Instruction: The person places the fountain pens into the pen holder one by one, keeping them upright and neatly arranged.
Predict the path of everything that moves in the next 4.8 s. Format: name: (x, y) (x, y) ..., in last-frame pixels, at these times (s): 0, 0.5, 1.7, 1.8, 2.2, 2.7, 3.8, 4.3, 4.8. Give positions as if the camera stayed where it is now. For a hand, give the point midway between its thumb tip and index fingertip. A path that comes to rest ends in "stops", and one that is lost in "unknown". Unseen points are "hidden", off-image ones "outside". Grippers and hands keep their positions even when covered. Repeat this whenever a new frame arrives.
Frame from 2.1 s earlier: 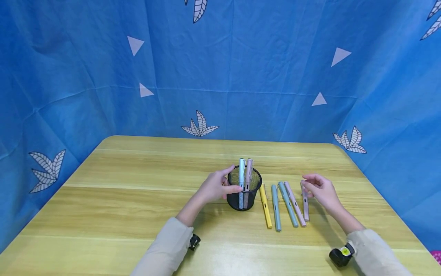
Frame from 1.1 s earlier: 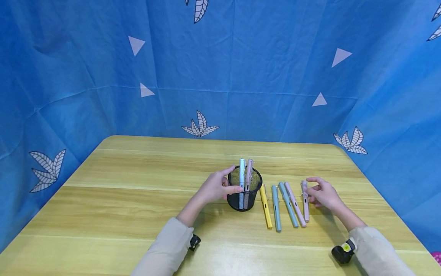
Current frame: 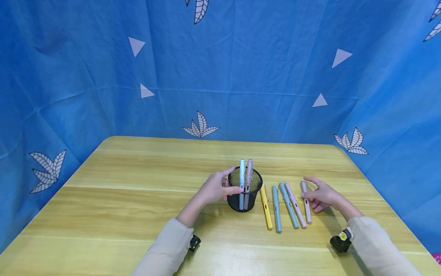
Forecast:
pale pink fountain pen: (307, 202) (307, 203) (308, 203) (308, 203) (308, 201) (307, 196) (298, 192) (293, 184) (288, 176)
right hand: (302, 185) (302, 186) (304, 188) (304, 188) (306, 186) (307, 182) (301, 176) (298, 170) (295, 164)

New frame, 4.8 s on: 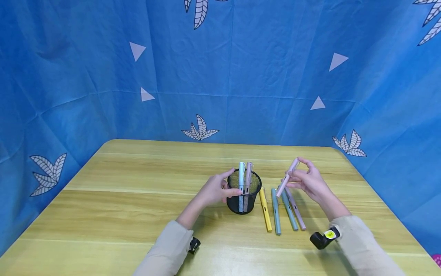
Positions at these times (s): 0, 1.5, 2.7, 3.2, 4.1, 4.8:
pale pink fountain pen: (287, 178) (270, 168) (259, 171) (257, 175) (253, 180) (251, 184)
right hand: (294, 165) (280, 154) (265, 157) (261, 161) (256, 163) (255, 166)

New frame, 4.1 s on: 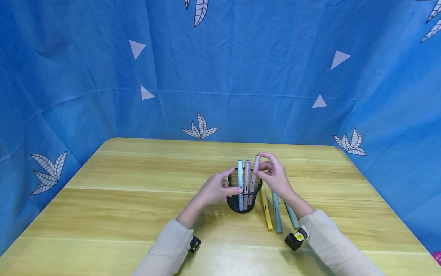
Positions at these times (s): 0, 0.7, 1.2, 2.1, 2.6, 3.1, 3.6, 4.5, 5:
right hand: (257, 162) (256, 165) (257, 163) (265, 166) (270, 169) (277, 173) (283, 176) (287, 181) (290, 183)

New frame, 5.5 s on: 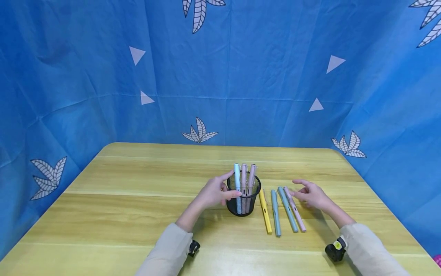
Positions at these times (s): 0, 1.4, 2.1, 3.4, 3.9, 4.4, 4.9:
pale pink fountain pen: (295, 209) (295, 210) (297, 210) (297, 204) (299, 203) (296, 200) (292, 195)
right hand: (292, 186) (288, 192) (289, 193) (293, 192) (294, 189) (292, 182) (287, 178)

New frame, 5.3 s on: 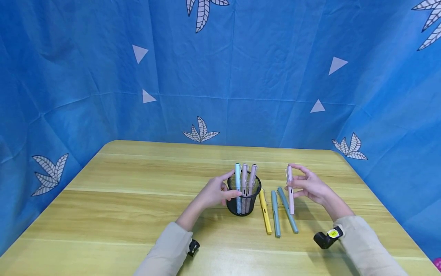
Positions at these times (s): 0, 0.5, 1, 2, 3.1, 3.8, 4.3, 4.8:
pale pink fountain pen: (291, 190) (285, 185) (278, 178) (267, 172) (262, 173) (260, 173) (256, 179) (255, 181)
right hand: (288, 173) (285, 169) (281, 161) (273, 156) (270, 157) (264, 157) (260, 161) (259, 163)

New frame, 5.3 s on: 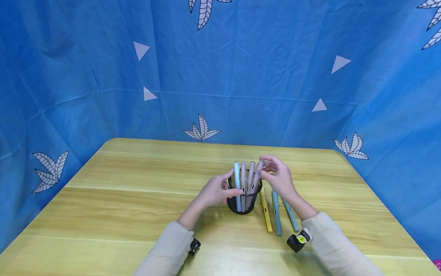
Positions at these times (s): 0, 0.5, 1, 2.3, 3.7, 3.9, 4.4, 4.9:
right hand: (260, 165) (259, 167) (263, 163) (276, 176) (283, 192) (282, 194) stops

